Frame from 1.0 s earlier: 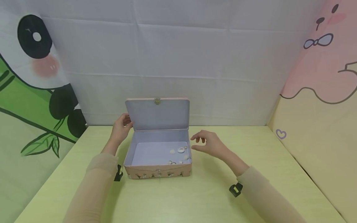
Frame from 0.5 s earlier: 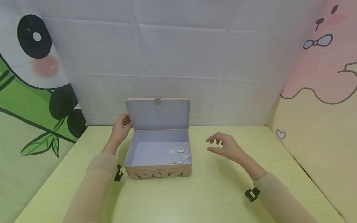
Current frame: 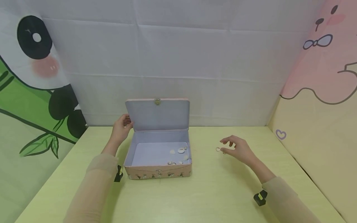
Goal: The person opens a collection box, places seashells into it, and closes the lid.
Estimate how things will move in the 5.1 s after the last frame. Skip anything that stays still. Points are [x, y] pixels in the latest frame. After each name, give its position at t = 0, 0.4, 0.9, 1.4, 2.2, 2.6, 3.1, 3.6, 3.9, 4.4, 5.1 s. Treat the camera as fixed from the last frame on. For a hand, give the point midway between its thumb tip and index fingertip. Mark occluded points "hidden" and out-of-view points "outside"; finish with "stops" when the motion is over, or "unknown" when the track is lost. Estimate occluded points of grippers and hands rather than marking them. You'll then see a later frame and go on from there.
small dark-edged seashell: [224, 152] [224, 152] [224, 152] [225, 153] [225, 153] [223, 150] [216, 145] [204, 141] [194, 143] [183, 150] [182, 160]
right hand: [215, 146] [220, 148] [221, 151] [219, 152] [219, 152] [217, 150] [212, 145] [199, 142] [189, 144] [179, 150] [180, 148]

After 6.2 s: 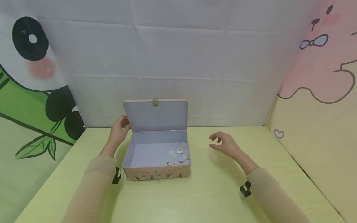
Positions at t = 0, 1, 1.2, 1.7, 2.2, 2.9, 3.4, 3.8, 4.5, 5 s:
small white seashell: [216, 149] [216, 149] [216, 149] [216, 149] [216, 150] [209, 146] [196, 144] [186, 145] [180, 147] [185, 153]
right hand: [204, 142] [212, 146] [211, 147] [212, 149] [213, 149] [204, 145] [193, 144] [182, 144] [176, 146] [180, 139]

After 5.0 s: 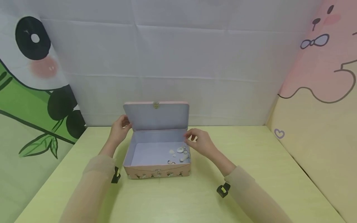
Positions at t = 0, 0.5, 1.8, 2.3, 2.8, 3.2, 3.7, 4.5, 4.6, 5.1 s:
left hand: [128, 120] [128, 121] [121, 137] [147, 137] [152, 139] [152, 147] [152, 159] [153, 173] stops
right hand: [180, 138] [187, 123] [183, 125] [183, 127] [183, 129] [184, 135] [183, 146] [184, 160] [184, 160] [182, 162]

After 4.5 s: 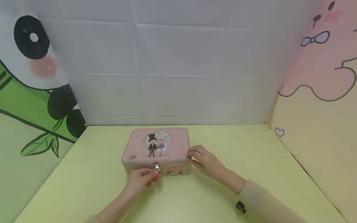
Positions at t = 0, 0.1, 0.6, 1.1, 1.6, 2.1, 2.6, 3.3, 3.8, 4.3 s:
left hand: [153, 172] [154, 172] [154, 172] [154, 173] [153, 171] [154, 168] [153, 168] [153, 167] [152, 173] [151, 161]

